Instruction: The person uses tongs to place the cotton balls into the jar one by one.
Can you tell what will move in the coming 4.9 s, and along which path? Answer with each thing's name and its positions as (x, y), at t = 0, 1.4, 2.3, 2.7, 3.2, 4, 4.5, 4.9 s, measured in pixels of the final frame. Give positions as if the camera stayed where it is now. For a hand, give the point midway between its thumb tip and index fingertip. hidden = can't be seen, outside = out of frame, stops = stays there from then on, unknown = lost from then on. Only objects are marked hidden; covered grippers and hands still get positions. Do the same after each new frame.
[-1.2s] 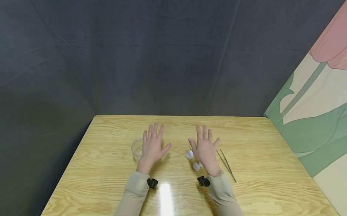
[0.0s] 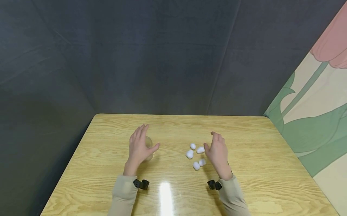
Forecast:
metal tweezers: (227, 165) (227, 165) (227, 162) (228, 158) (226, 158) (223, 160) (220, 159) (217, 160)
left hand: (158, 134) (141, 147) (145, 149) stops
right hand: (213, 139) (230, 155) (233, 163) (234, 162) (234, 160) (231, 163) (228, 163) (224, 163)

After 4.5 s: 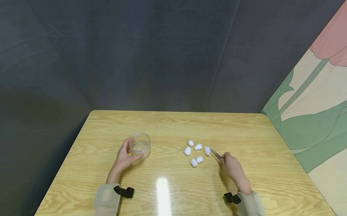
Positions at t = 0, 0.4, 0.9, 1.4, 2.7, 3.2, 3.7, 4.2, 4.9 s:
metal tweezers: (219, 157) (215, 157) (213, 157) (216, 154) (210, 148) (204, 145) (196, 142) (188, 140) (174, 140)
white cotton ball: (207, 151) (205, 151) (203, 151) (205, 148) (199, 139) (194, 137) (186, 134) (177, 133) (163, 134)
right hand: (226, 160) (222, 161) (221, 161) (223, 158) (218, 151) (211, 148) (204, 145) (196, 143) (182, 143)

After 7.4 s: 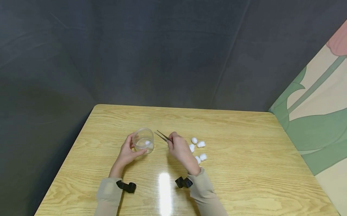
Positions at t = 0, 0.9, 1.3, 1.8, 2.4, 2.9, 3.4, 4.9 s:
metal tweezers: (164, 137) (176, 136) (180, 136) (187, 137) (195, 138) (200, 140) (207, 144) (210, 146)
right hand: (172, 141) (184, 140) (187, 140) (194, 141) (202, 143) (208, 144) (215, 147) (218, 150)

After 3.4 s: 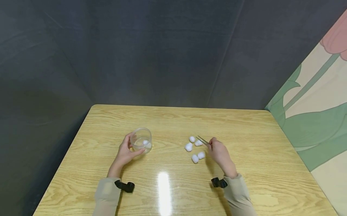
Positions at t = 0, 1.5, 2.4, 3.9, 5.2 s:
metal tweezers: (205, 142) (207, 145) (204, 141) (191, 137) (183, 134)
white cotton ball: (198, 143) (199, 141) (195, 136) (182, 132) (173, 130)
right hand: (213, 146) (216, 148) (212, 144) (200, 139) (192, 137)

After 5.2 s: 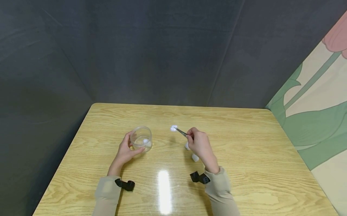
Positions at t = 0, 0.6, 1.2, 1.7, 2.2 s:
metal tweezers: (183, 133) (176, 134) (170, 135) (163, 136) (157, 138)
white cotton ball: (173, 128) (166, 129) (160, 131) (152, 132) (146, 134)
right hand: (192, 136) (185, 137) (178, 137) (171, 138) (165, 139)

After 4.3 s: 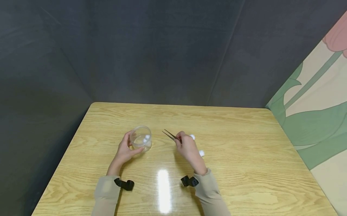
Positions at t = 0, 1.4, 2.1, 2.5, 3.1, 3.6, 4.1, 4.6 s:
metal tweezers: (171, 136) (186, 134) (194, 135) (197, 137) (199, 140) stops
right hand: (179, 139) (195, 137) (203, 139) (206, 141) stops

